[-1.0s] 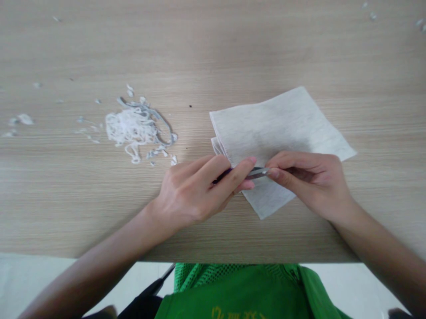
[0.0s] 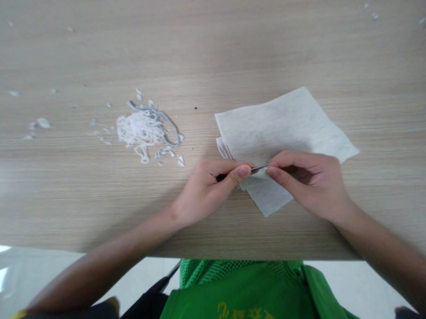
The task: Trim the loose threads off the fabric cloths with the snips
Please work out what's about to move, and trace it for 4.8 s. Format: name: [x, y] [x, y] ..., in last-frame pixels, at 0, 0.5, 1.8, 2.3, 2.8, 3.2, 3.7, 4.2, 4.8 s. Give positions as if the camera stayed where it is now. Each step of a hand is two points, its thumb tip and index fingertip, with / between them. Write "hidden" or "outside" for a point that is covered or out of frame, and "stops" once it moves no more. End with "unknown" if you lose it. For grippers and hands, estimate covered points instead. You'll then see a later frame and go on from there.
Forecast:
purple-handled thread snips: [242, 172] [229, 163] [131, 216] hidden [147, 210] [182, 153] [193, 161] [208, 170] [212, 170]
light grey folded cloth: [281, 138] [278, 139] [282, 149] [283, 146] [283, 146] [278, 146] [275, 145] [273, 148] [272, 142]
left hand: [254, 170]/[259, 175] [234, 160]/[248, 166] unknown
right hand: [267, 170]/[267, 178] [266, 171]/[267, 181] [261, 183]/[259, 181] [260, 184]/[258, 183] [261, 181]/[259, 185] [263, 175]/[260, 180] [267, 169]/[263, 172] [258, 192]/[241, 184] [254, 183]/[241, 182]

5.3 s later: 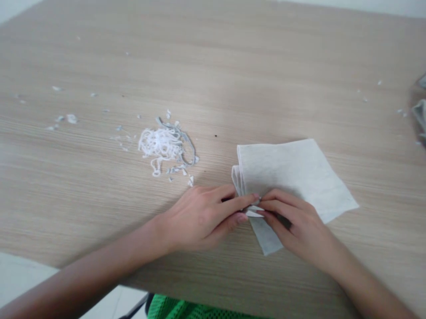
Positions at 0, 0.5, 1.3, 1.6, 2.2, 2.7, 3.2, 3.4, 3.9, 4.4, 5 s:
purple-handled thread snips: [244, 211] [241, 210] [243, 210] [243, 209] [243, 209] [242, 209] [243, 210] [243, 210] [238, 210] [229, 202] [131, 127]
left hand: [241, 216]/[256, 198] [243, 216]/[251, 201] [244, 215]/[250, 204] [243, 214]/[249, 204] [242, 216]/[249, 205] [242, 216]/[249, 204] [243, 218]/[249, 206] [244, 218]/[249, 206] [245, 214]/[250, 210] [238, 208]/[245, 205] [142, 140]/[148, 124]

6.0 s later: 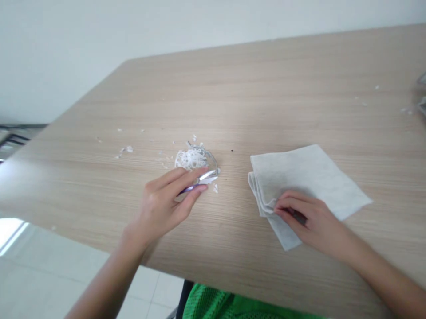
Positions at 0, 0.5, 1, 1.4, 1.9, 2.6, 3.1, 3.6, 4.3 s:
purple-handled thread snips: [198, 183] [249, 205] [247, 202] [247, 204] [251, 204] [256, 202] [261, 204] [264, 206] [264, 205]
light grey folded cloth: [301, 184] [297, 186] [291, 183] [287, 182] [291, 182] [290, 180] stops
left hand: [203, 189]/[209, 173] [247, 209]/[255, 201] [245, 207]/[250, 198] [246, 209]/[250, 198] [248, 209]/[254, 200] [259, 207]/[268, 192] [263, 211]/[270, 196] [265, 212]/[272, 199] [265, 211]/[272, 199]
right hand: [279, 212]/[275, 215] [271, 225]/[270, 213] [284, 216]/[270, 215] [272, 220]/[261, 208] [279, 216]/[264, 208] [279, 208]/[272, 206] stops

